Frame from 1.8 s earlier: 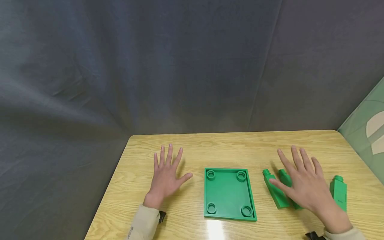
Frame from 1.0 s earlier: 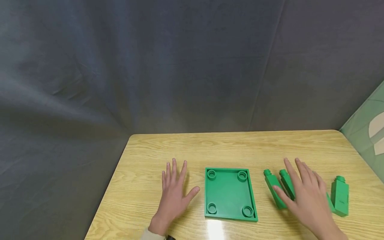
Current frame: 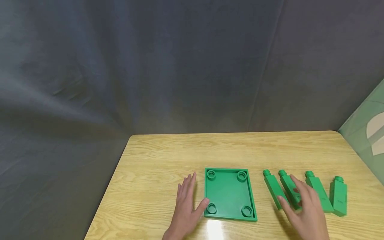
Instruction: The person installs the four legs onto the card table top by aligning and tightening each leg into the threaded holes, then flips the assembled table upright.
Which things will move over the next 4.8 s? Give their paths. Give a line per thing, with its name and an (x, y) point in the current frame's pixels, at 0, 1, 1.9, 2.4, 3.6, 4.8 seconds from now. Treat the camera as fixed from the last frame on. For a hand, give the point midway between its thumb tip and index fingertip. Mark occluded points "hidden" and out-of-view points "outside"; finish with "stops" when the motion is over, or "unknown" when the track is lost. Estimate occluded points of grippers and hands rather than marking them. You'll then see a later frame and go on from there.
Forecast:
green plastic table leg: (275, 189) (275, 189) (275, 190) (275, 191) (274, 183) (220, 165)
left hand: (205, 185) (213, 194) (218, 200) stops
right hand: (288, 186) (283, 199) (284, 198) (288, 197) (289, 179) (226, 158)

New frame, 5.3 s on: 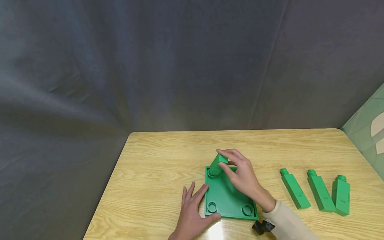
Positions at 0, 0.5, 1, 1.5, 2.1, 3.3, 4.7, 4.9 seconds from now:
right hand: (222, 158) (217, 157) (213, 160) stops

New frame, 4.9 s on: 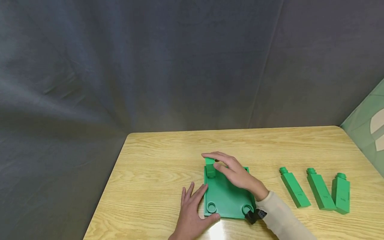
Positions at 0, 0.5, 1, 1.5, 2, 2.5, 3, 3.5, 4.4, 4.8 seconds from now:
right hand: (212, 159) (212, 162) (213, 156) (212, 161) (211, 160) (213, 159) (213, 159) (227, 158) (275, 179) (289, 180)

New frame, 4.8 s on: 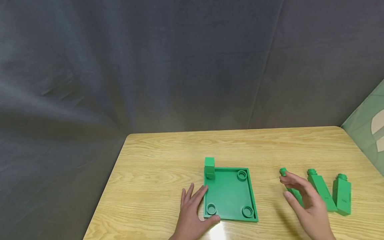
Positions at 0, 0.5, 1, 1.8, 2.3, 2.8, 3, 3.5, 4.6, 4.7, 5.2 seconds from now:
green plastic table leg: (295, 191) (295, 191) (295, 191) (295, 191) (295, 189) (300, 188) (302, 188) (300, 189) (279, 173) (275, 171) (262, 164)
right hand: (290, 181) (298, 184) (304, 188) (305, 193) (305, 195) (316, 191) (320, 191) (318, 193) (298, 172) (293, 169) (276, 159)

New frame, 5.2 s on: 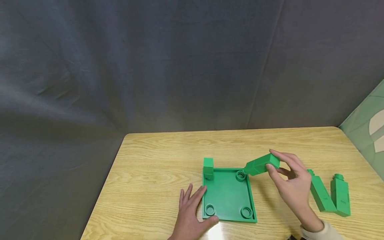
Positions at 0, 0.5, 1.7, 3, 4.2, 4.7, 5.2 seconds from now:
green plastic table leg: (262, 165) (253, 164) (244, 168) stops
right hand: (275, 159) (264, 157) (247, 162) (249, 163) (250, 163) (250, 159) (247, 164)

